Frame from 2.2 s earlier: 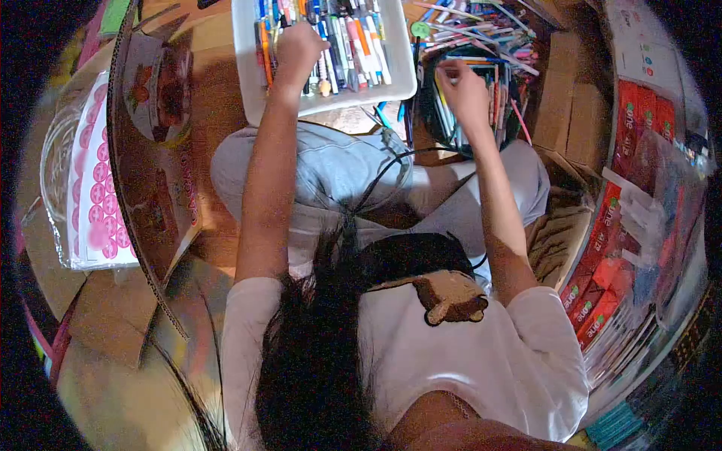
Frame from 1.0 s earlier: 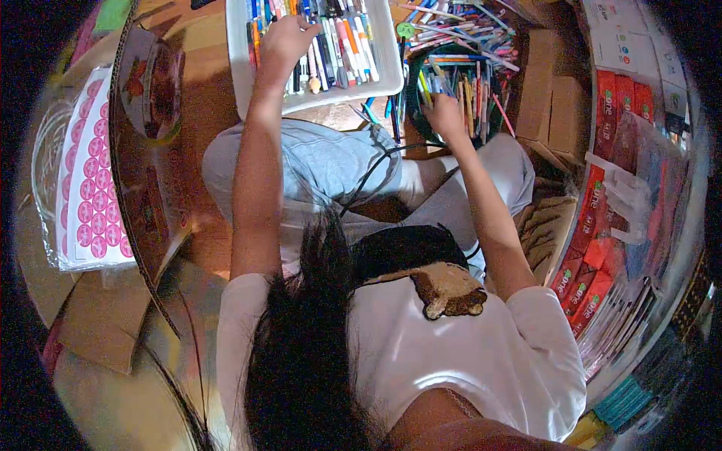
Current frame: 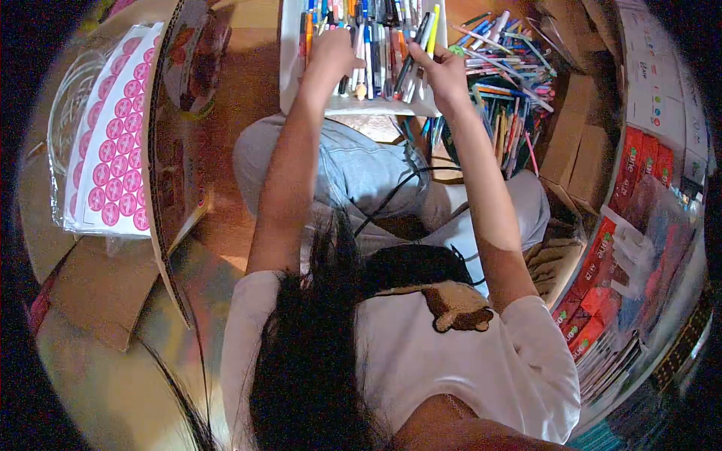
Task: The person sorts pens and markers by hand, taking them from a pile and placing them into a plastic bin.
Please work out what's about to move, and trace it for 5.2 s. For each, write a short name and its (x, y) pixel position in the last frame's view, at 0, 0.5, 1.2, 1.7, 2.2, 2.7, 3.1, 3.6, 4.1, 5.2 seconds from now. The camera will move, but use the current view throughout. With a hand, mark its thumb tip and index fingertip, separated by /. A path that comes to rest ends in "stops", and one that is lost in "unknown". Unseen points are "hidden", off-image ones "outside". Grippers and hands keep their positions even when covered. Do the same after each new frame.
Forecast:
yellow pen: (433, 32) (398, 29) (366, 33) (360, 27) (366, 25) (353, 41) (349, 39) (349, 54) stops
pale pen with pink cap: hidden hidden hidden hidden hidden hidden hidden hidden (477, 107) (412, 93)
left hand: (362, 62)/(344, 58) (351, 62)/(337, 58) (340, 50)/(329, 50) (357, 32)/(348, 39) (339, 43)/(326, 41) (339, 54)/(324, 48) (337, 50)/(323, 47) (343, 58)/(329, 43) (355, 48)/(336, 43) (422, 57)/(414, 58)
right hand: (411, 47)/(410, 52) (379, 52)/(385, 58) (358, 50)/(363, 56) (357, 46)/(365, 55) (363, 41)/(359, 50) (353, 55)/(365, 54) (344, 51)/(358, 54) (490, 116)/(500, 119) (468, 129)/(478, 128) (426, 78)/(425, 77)

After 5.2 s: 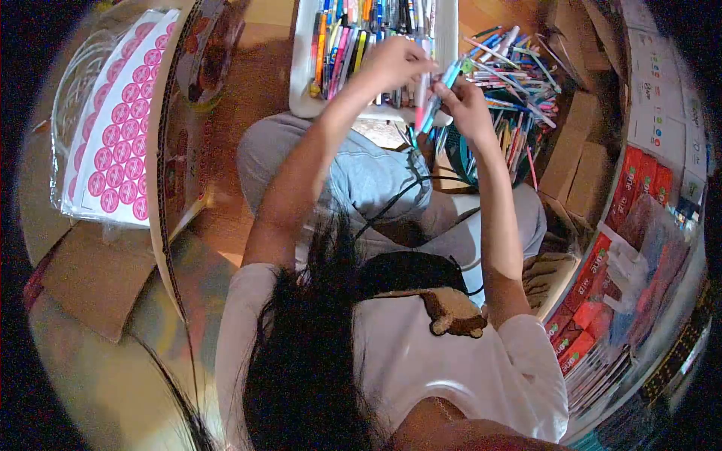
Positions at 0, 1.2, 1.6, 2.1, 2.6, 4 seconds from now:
turquoise pen: (440, 95) (345, 75) (343, 69) (314, 72) (312, 83) (312, 83)
pale pen with pink cap: (422, 101) (331, 73) (331, 73) hidden hidden hidden
left hand: (434, 67)/(425, 67) (328, 47)/(316, 40) (312, 32)/(302, 28) (310, 37)/(301, 32) (331, 62)/(321, 50) outside
right hand: (436, 88)/(435, 87) (340, 42)/(353, 53) (336, 37)/(344, 58) (318, 65)/(325, 62) (470, 105)/(471, 101) (457, 12)/(451, 7)

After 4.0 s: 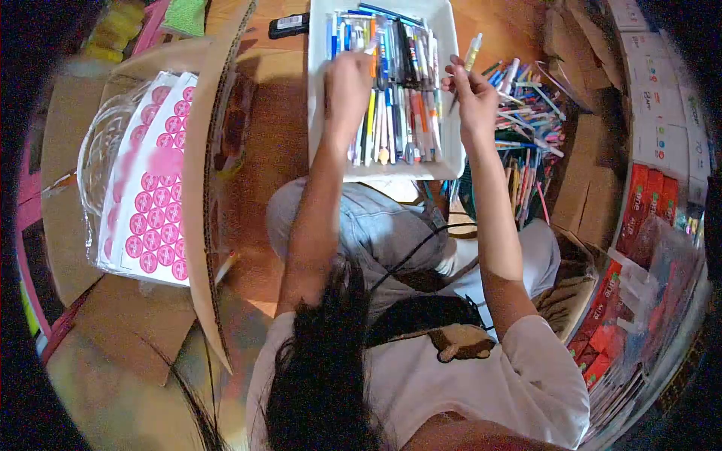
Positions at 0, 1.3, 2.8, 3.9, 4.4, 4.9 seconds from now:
thick white marker: hidden hidden hidden (403, 43) (345, 45) (346, 35)
left hand: (368, 60)/(369, 61) (333, 49)/(332, 50) (345, 49)/(336, 48) (331, 44)/(327, 45) (341, 58)/(336, 46) (345, 60)/(340, 49)
right hand: (457, 68)/(450, 62) (345, 46)/(347, 44) (457, 77)/(464, 70) (400, 41)/(405, 43) (344, 58)/(356, 54) (477, 66)/(480, 54)

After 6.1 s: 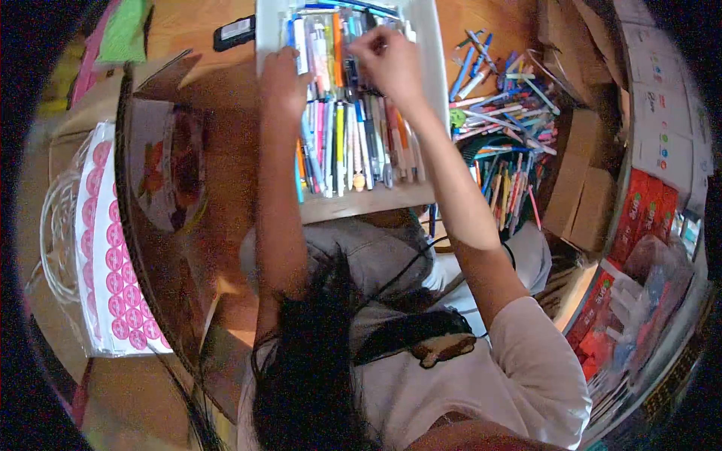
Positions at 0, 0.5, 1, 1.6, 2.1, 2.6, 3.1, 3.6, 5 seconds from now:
pen with green smiley topper: (456, 117) (456, 117) (456, 117) (456, 117) (456, 117) (456, 117) (456, 117) hidden (317, 3)
gray pen: hidden hidden (404, 88) (344, 54) hidden hidden hidden hidden hidden
cream pen: hidden hidden hidden hidden hidden (383, 57) (332, 56) hidden hidden
left hand: (308, 73)/(295, 55) (309, 73)/(294, 55) (308, 73)/(293, 56) (323, 70)/(303, 54) (327, 76)/(311, 68) (324, 77)/(310, 67) (326, 75)/(312, 67) (340, 79)/(323, 70) (337, 78)/(320, 71)
right hand: (356, 47)/(363, 46) (485, 121)/(486, 112) (399, 54)/(405, 52) (331, 39)/(344, 40) (465, 107)/(460, 95) (383, 18)/(389, 15) (328, 39)/(338, 30) (459, 102)/(465, 94) (325, 2)/(332, 2)

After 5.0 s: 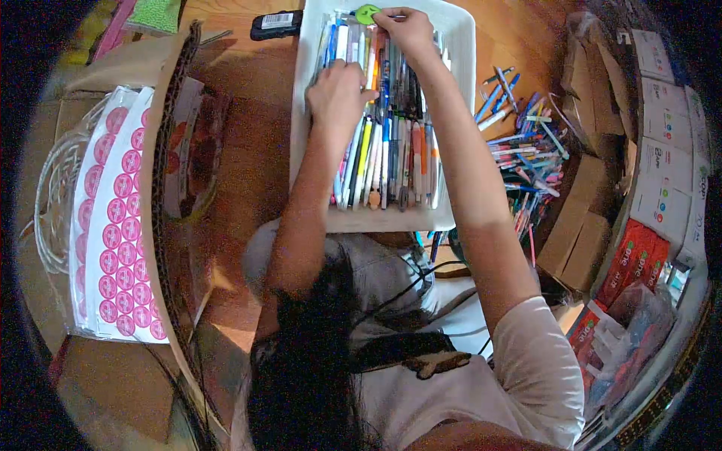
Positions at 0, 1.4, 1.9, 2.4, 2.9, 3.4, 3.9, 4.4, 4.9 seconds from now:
pen with green smiley topper: (367, 15) (345, 15) (345, 15) (345, 15) (345, 15) (345, 15) (345, 15) hidden hidden
pale blue pen: (505, 88) (506, 73) (394, 59) (383, 55) hidden hidden hidden hidden hidden
teal and black pen: (496, 76) (496, 76) (496, 76) (496, 76) (496, 76) (508, 79) (507, 56) (395, 61) hidden
left hand: (373, 94)/(358, 83) (366, 76)/(353, 78) (381, 95)/(364, 78) (372, 81)/(361, 76) (378, 87)/(378, 67) (378, 91)/(379, 68) (376, 90)/(379, 69) (383, 84)/(386, 66) (386, 94)/(388, 72)
right hand: (375, 15)/(380, 16) (507, 80)/(515, 82) (397, 61)/(402, 62) (383, 71)/(392, 70) (435, 65)/(443, 69) (488, 78)/(504, 89) (500, 69)/(507, 79) (386, 89)/(401, 96) (483, 82)/(489, 96)

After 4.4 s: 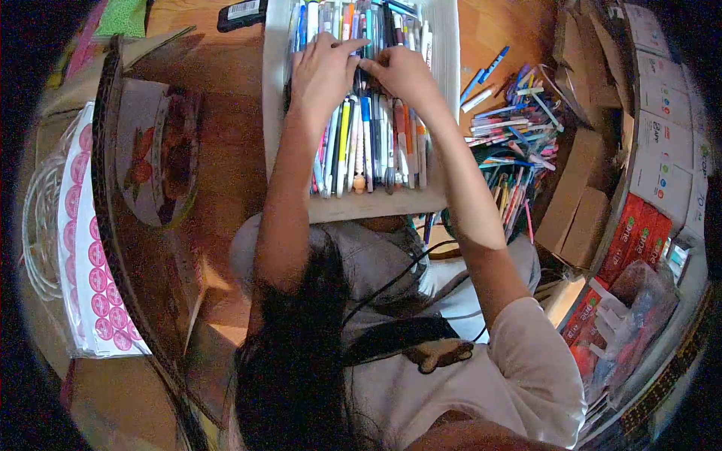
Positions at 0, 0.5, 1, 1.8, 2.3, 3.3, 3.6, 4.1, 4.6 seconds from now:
light blue pen: (472, 86) (472, 86) (521, 64) (373, 39) (374, 52) stops
white pen with orange tip: (477, 99) (477, 99) (477, 99) (477, 99) (472, 105) (366, 57) (366, 57) (366, 57) hidden
blue marker with white lettering: (493, 65) (493, 65) (493, 65) (493, 65) (493, 65) (493, 65) (490, 61) (471, 38) (384, 46)
left hand: (359, 61)/(361, 42) (363, 71)/(363, 48) (361, 75)/(362, 51) (364, 62)/(369, 40) (364, 64)/(372, 45) (356, 56)/(366, 36) (356, 54)/(367, 37) (355, 53)/(366, 36) (380, 63)/(388, 47)
right hand: (363, 67)/(381, 72) (468, 53)/(476, 67) (512, 65)/(513, 67) (379, 45)/(389, 43) (471, 94)/(491, 95) (414, 43)/(419, 41) (485, 59)/(497, 68) (465, 57)/(465, 61) (393, 71)/(407, 70)

